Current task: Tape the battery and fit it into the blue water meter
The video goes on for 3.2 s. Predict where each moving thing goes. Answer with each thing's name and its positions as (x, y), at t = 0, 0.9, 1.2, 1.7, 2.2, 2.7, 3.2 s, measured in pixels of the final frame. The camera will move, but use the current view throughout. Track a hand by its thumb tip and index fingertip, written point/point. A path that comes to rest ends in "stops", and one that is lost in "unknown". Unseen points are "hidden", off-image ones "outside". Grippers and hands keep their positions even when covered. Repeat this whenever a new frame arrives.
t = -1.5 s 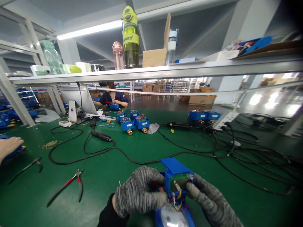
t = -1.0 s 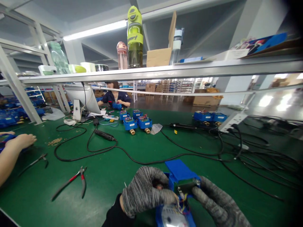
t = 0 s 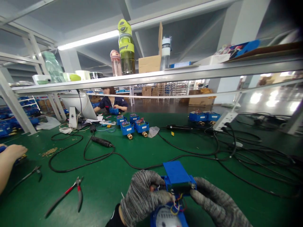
left hand: (172, 197)/(164, 190) (167, 192)/(158, 187) (168, 192)/(159, 189) (169, 185)/(163, 184) (169, 186)/(163, 184) (159, 179)/(161, 179) (161, 186)/(165, 185)
right hand: (193, 192)/(189, 181) (185, 188)/(182, 186) (186, 188)/(183, 187) (186, 187)/(183, 184) (186, 187)/(182, 183) (189, 190)/(186, 184) (188, 190)/(185, 186)

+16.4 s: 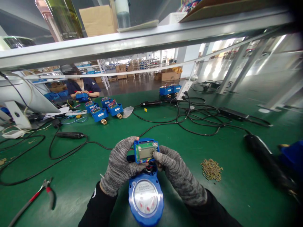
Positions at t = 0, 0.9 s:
right hand: (154, 154)/(148, 154) (153, 155)/(155, 160)

